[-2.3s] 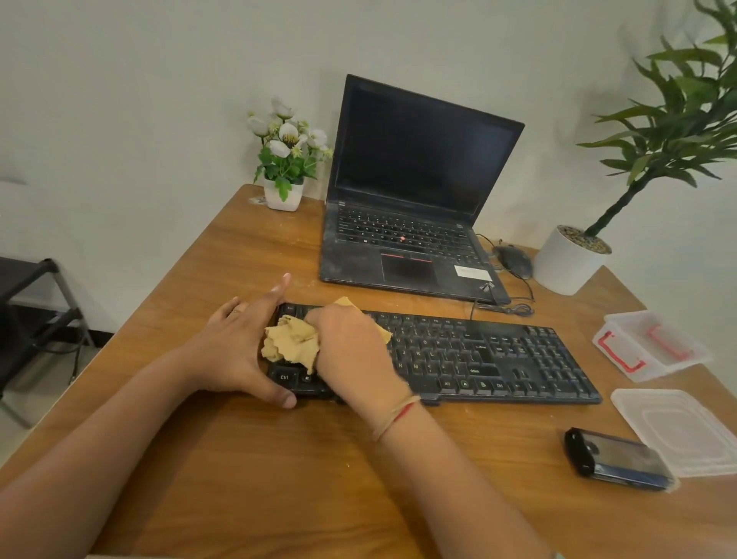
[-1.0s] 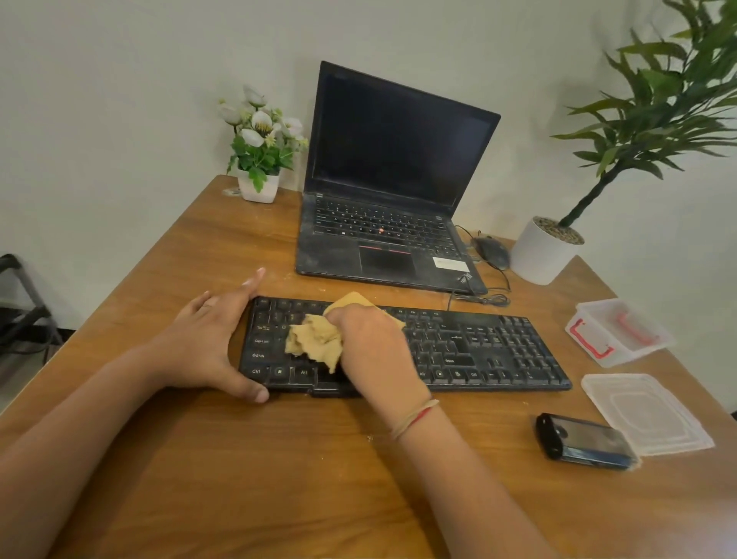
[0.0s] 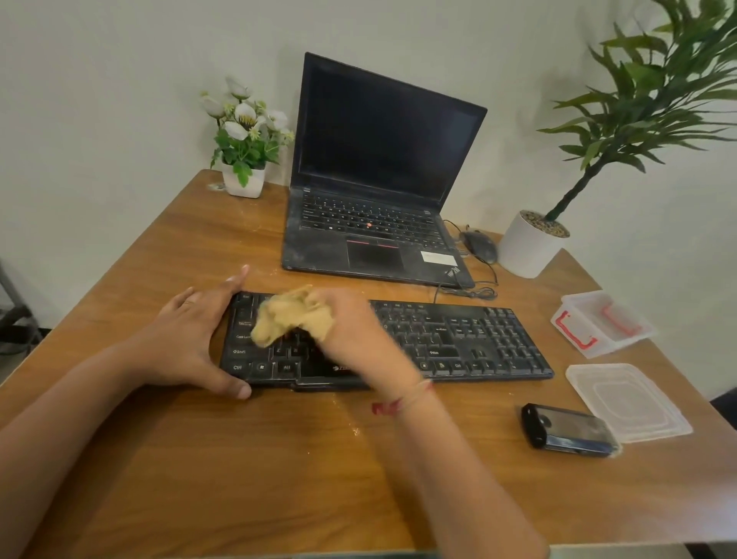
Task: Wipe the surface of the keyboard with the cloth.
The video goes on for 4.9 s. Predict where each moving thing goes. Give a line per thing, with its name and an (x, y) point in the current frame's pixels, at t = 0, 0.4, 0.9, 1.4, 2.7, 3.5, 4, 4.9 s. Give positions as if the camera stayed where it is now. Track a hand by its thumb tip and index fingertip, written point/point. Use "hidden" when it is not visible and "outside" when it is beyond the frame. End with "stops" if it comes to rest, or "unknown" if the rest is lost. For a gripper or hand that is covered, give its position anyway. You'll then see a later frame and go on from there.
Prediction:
yellow cleaning cloth: (293, 316) (390, 314) (258, 333) (410, 312) (313, 301) (267, 307) (296, 300) (304, 316)
right hand: (288, 314)/(287, 329) (413, 315)/(405, 314) (271, 323)/(271, 318) (430, 316)/(426, 317) (312, 296)/(310, 280) (270, 306)/(272, 293) (284, 312)/(273, 307) (294, 321)/(298, 327)

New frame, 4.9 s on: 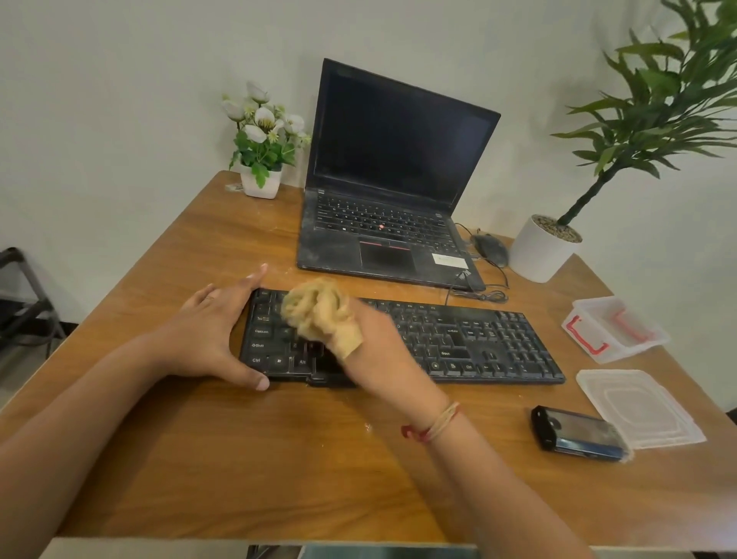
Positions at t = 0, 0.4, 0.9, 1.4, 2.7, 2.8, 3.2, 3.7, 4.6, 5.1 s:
yellow cleaning cloth: (320, 313) (306, 346) (331, 332) (370, 308) (378, 339) (359, 353) (410, 325) (404, 327) (428, 320) (450, 319)
left hand: (269, 385)/(266, 262) (268, 384)/(267, 263) (270, 383)/(268, 264) (268, 383)/(271, 272) stops
right hand: (311, 318)/(314, 324) (335, 334)/(328, 319) (352, 322)/(348, 318) (378, 305)/(378, 307) (399, 339)/(389, 330) (380, 344)/(372, 336) (432, 325)/(430, 316) (399, 327)/(404, 317) (445, 322)/(441, 319) (449, 316)/(446, 320)

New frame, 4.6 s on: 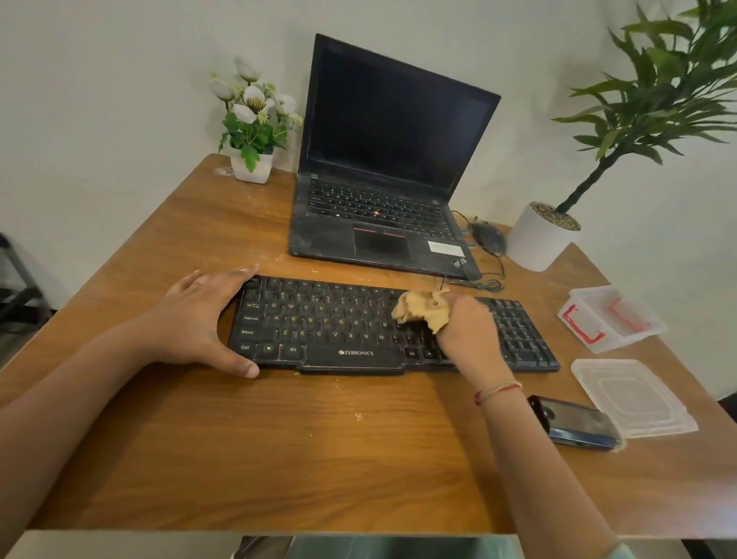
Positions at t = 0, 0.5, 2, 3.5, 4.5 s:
yellow cleaning cloth: (423, 308) (444, 307) (318, 392) (238, 358) (277, 399)
left hand: (258, 371)/(261, 261) (259, 371)/(262, 260) (257, 374)/(261, 262) (263, 349)/(251, 243) (246, 374)/(259, 251)
right hand: (439, 310)/(435, 306) (443, 304)/(440, 308) (344, 380)/(338, 349) (238, 358)/(228, 351) (289, 382)/(250, 374)

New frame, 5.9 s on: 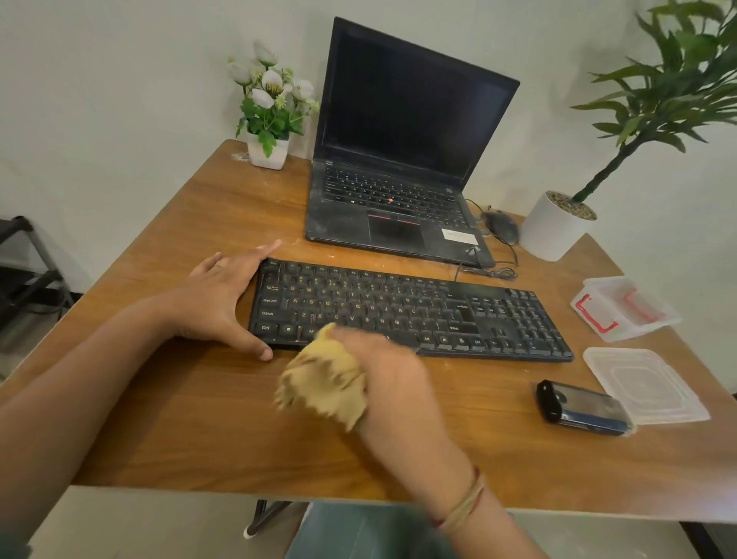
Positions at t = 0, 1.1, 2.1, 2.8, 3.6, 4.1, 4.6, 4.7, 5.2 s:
yellow cleaning cloth: (326, 378) (361, 321) (527, 295) (440, 334) (464, 301) (539, 288) (468, 302) (510, 286) (469, 269)
right hand: (324, 376)/(319, 342) (359, 316)/(362, 306) (524, 295)/(528, 309) (468, 339)/(461, 329) (487, 310)/(484, 305) (542, 278)/(538, 282) (476, 301)/(468, 296) (503, 275)/(500, 285) (464, 261)/(465, 271)

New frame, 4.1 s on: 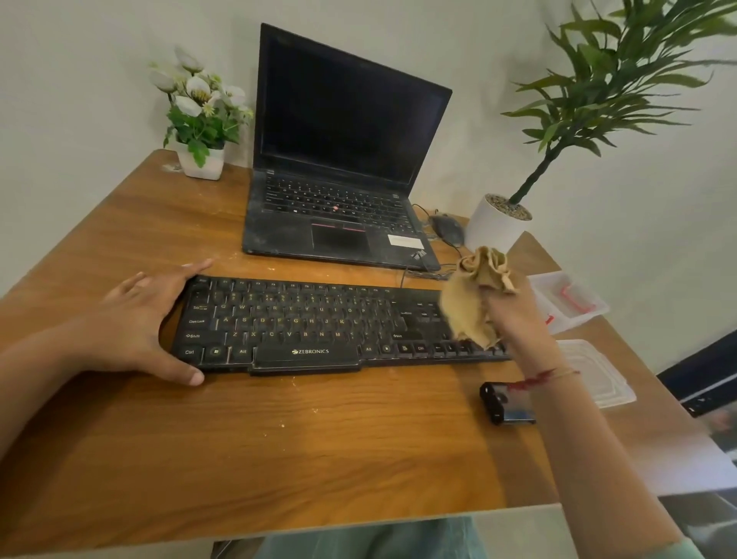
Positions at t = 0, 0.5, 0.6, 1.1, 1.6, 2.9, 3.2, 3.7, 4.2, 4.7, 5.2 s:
yellow cleaning cloth: (476, 290) (411, 308) (450, 290) (410, 275) (406, 287) (448, 287) (491, 279) (433, 289) (455, 305) (488, 284) (503, 300)
right hand: (478, 280)/(473, 284) (418, 306)/(411, 302) (442, 279)/(441, 289) (404, 267)/(406, 277) (427, 291)/(425, 287) (458, 295)/(460, 294) (495, 275)/(488, 275) (443, 293)/(442, 294) (462, 312)/(464, 307) (508, 286)/(505, 299) (504, 288)/(504, 301)

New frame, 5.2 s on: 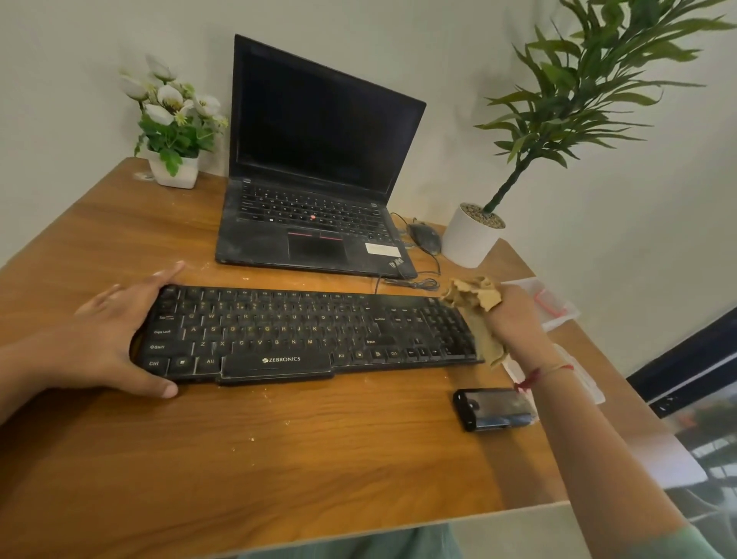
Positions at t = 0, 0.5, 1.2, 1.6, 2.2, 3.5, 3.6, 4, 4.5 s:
yellow cleaning cloth: (476, 307) (432, 322) (479, 318) (424, 346) (429, 333) (415, 329) (443, 310) (391, 334) (391, 330)
right hand: (477, 295)/(477, 307) (436, 325)/(436, 331) (488, 308)/(487, 323) (438, 348)/(438, 348) (441, 339)/(444, 341) (427, 330)/(431, 339) (449, 300)/(454, 317) (412, 336)/(410, 338) (386, 322)/(378, 318)

